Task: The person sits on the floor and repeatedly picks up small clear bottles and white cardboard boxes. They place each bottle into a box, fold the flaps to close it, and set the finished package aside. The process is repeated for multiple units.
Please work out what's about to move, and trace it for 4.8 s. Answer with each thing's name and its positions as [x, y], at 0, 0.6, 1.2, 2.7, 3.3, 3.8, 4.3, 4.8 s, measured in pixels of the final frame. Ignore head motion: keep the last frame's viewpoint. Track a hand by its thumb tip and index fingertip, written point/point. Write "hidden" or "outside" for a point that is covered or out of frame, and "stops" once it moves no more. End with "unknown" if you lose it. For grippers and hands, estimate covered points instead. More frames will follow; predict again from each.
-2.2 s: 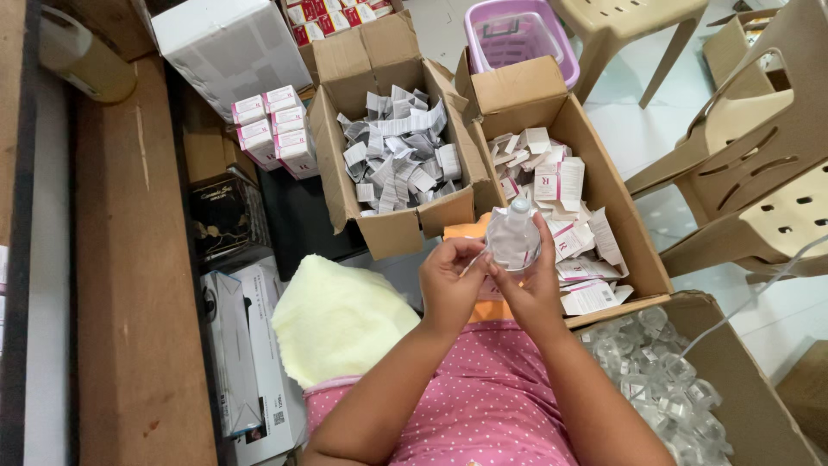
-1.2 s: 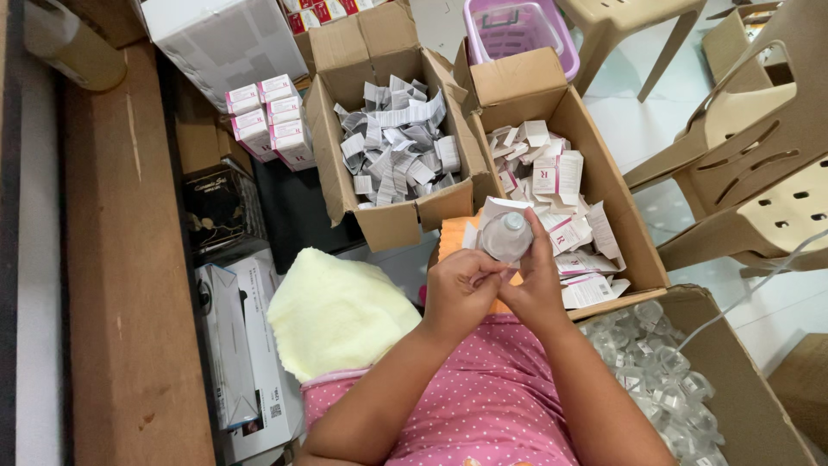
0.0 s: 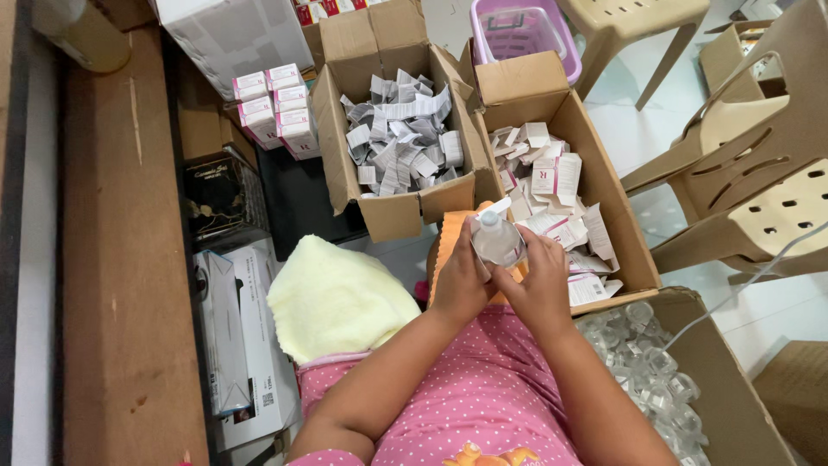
white and pink medicine box: [498, 255] [497, 258] [495, 250] [485, 258] [408, 249] [334, 259] [254, 204] [259, 173]
left hand: [503, 276]/[462, 218] [504, 278]/[470, 243] [500, 278]/[463, 239] [490, 284]/[477, 246] [426, 282]/[368, 225] [350, 267]/[306, 227] [266, 224]/[233, 189] [256, 186]/[248, 158]
right hand: [494, 271]/[517, 228] [493, 273]/[524, 233] [483, 275]/[503, 231] [491, 254]/[487, 229] [435, 236]/[419, 213] [343, 264]/[332, 245] [346, 230]/[340, 218] [353, 242]/[347, 240]

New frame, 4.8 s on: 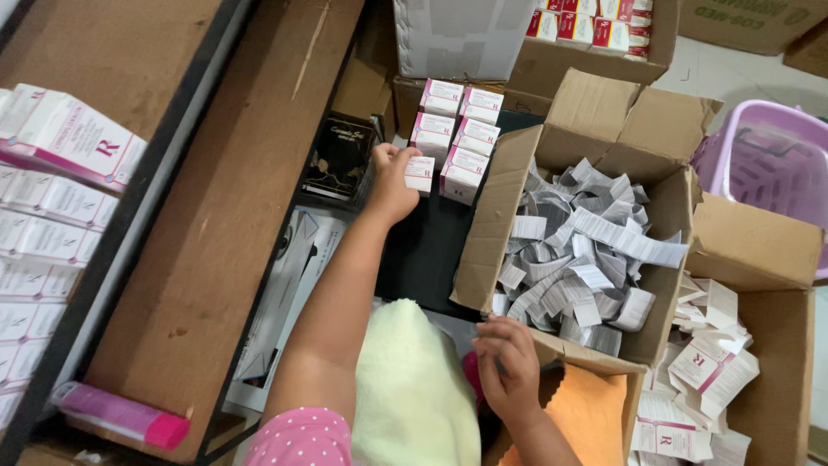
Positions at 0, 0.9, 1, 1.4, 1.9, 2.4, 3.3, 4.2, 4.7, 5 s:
white and pink medicine box: hidden hidden hidden hidden [681, 324] [787, 316] [518, 327] [520, 369] [541, 392] [540, 393]
left hand: [406, 186]/[417, 155] [536, 257]/[548, 224] [555, 298]/[571, 272] [564, 314]/[571, 299] [571, 319]/[574, 304] [582, 291]/[564, 244] [547, 388]/[524, 310] [536, 401]/[491, 341] [540, 412]/[528, 358] [549, 414]/[547, 391]
right hand: [483, 347]/[480, 344] [545, 344]/[551, 326] [636, 358]/[648, 346] [680, 358]/[694, 355] [681, 324]/[685, 316] [825, 381]/outside [499, 429]/[589, 325] [510, 444]/[558, 388] [588, 419]/[576, 370] [558, 399]/[556, 362]

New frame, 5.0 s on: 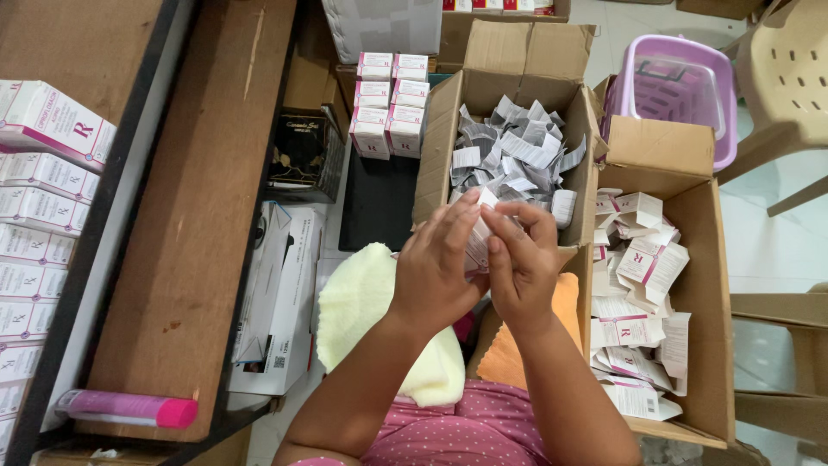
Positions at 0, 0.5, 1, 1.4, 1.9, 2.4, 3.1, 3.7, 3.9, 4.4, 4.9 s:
white and pink medicine box: [480, 233] [462, 231] [432, 225] [429, 233] [421, 219] [423, 218] [423, 204] [413, 222] [446, 234] [477, 275] [485, 310]
folded paper leaflet: hidden hidden hidden hidden hidden hidden hidden [524, 175] [544, 162] [565, 283] [541, 332]
left hand: [494, 258]/[475, 210] [464, 231]/[420, 189] [393, 197]/[440, 189] [394, 199]/[441, 195] [385, 201]/[407, 187] [396, 212]/[412, 191] [447, 264]/[421, 196] [433, 258]/[418, 217] [460, 280]/[450, 230] [475, 324]/[481, 241] [509, 353]/[502, 292]
right hand: [494, 236]/[488, 211] [505, 263]/[522, 217] [428, 316]/[450, 264] [428, 315]/[460, 257] [445, 255]/[439, 242] [431, 258]/[410, 216] [444, 245]/[432, 213] [533, 184]/[540, 165] [564, 168]/[575, 168] [568, 290]/[568, 280] outside

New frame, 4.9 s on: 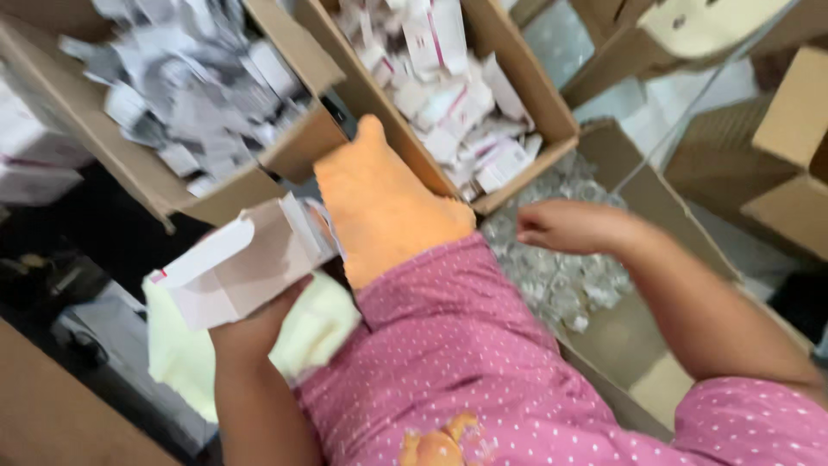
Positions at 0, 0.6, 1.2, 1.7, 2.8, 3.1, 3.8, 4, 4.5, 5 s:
white and pink medicine box: [246, 265] [344, 250] [410, 256] [335, 237] [263, 291] [260, 300] [318, 311] [323, 302] [298, 327] [368, 273]
folded paper leaflet: [323, 227] [414, 227] [393, 224] [399, 229] [410, 335] [424, 310] [321, 262] [329, 263] [347, 266] hidden
small clear bottle: hidden hidden hidden [702, 253] [368, 339] [376, 304] [357, 271] [349, 267] [378, 274] [376, 256]
left hand: [312, 275]/[246, 231] [387, 273]/[360, 242] [404, 272]/[369, 239] [370, 278]/[317, 233] [274, 349]/[262, 279] [269, 365]/[274, 287] [322, 375]/[316, 273] [328, 365]/[324, 277] [307, 389]/[296, 280] [367, 321]/[343, 242]
right hand: [520, 244]/[523, 238] [539, 270]/[536, 256] [522, 257]/[544, 246] [680, 239]/[677, 221] [373, 331]/[347, 309] [372, 276]/[350, 249] [363, 257]/[337, 210] [342, 289]/[317, 233] [391, 292]/[364, 247] [381, 238]/[381, 183]

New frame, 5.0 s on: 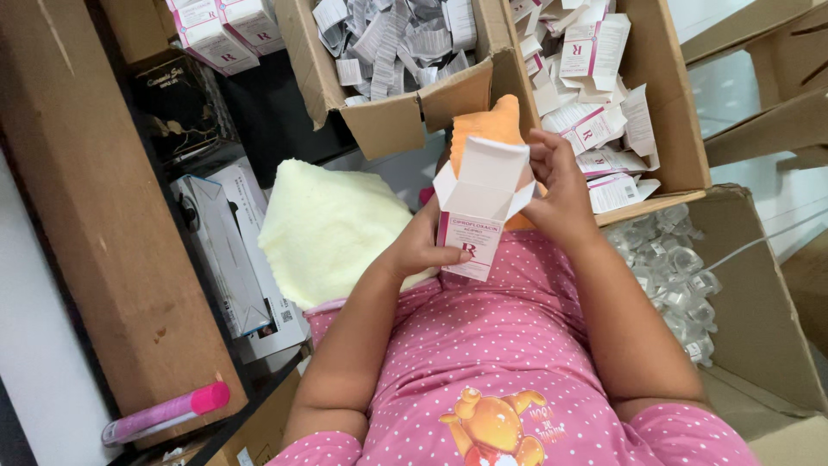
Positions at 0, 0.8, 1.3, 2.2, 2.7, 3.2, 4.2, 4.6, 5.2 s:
white and pink medicine box: [477, 217] [503, 237] [488, 182] [501, 189] [505, 193] [513, 189] [517, 170] [510, 173] [508, 173]
small clear bottle: [509, 193] [512, 171] [623, 146] [507, 185] [515, 187] [514, 190] [515, 175] hidden hidden
left hand: [464, 257]/[463, 185] [480, 279]/[485, 199] [483, 216]/[451, 171] [505, 216]/[472, 171] [502, 220]/[476, 183] [504, 219]/[489, 192] [505, 220]/[495, 187] [503, 215]/[491, 178] [501, 207]/[477, 157]
right hand: [506, 188]/[526, 139] [494, 178]/[501, 163] [587, 159]/[644, 122] [500, 214]/[517, 164] [500, 213]/[531, 157] [519, 213]/[521, 169] [567, 155]/[551, 138] [511, 188]/[528, 122] [520, 192]/[507, 173]

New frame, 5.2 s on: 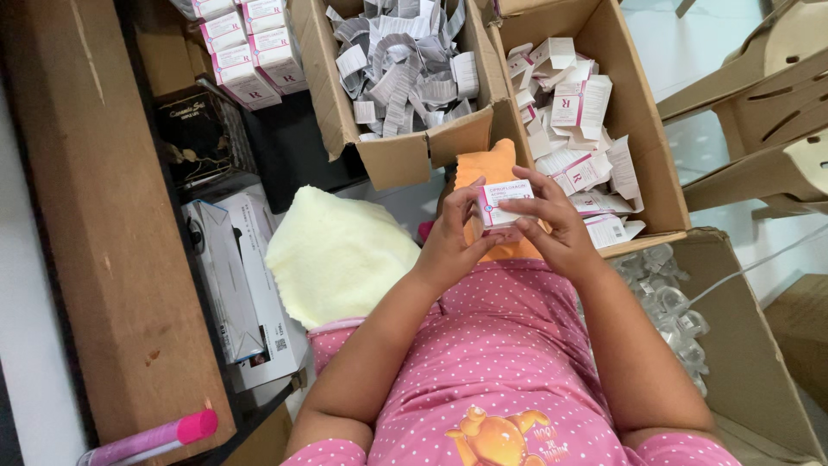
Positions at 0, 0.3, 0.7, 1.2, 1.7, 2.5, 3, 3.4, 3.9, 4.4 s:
white and pink medicine box: [506, 207] [506, 208] [465, 198] [276, 118] [273, 89] stops
folded paper leaflet: hidden hidden hidden hidden hidden [426, 92] [495, 192] [562, 212] [564, 208] [544, 206]
left hand: [500, 238]/[478, 192] [500, 238]/[490, 206] [466, 224]/[442, 204] [282, 134]/[261, 95] [312, 92]/[312, 62] [421, 85]/[415, 82] [491, 208]/[473, 181] [562, 216]/[547, 177] [564, 223]/[569, 194] [545, 221]/[552, 187]
right hand: [517, 224]/[504, 207] [518, 226]/[507, 214] [490, 214]/[488, 190] [480, 192]/[480, 173] [511, 181]/[512, 165] [514, 183]/[525, 141] [519, 222]/[513, 224] [713, 212]/[711, 211] [569, 270]/[579, 271] [535, 248]/[549, 241]

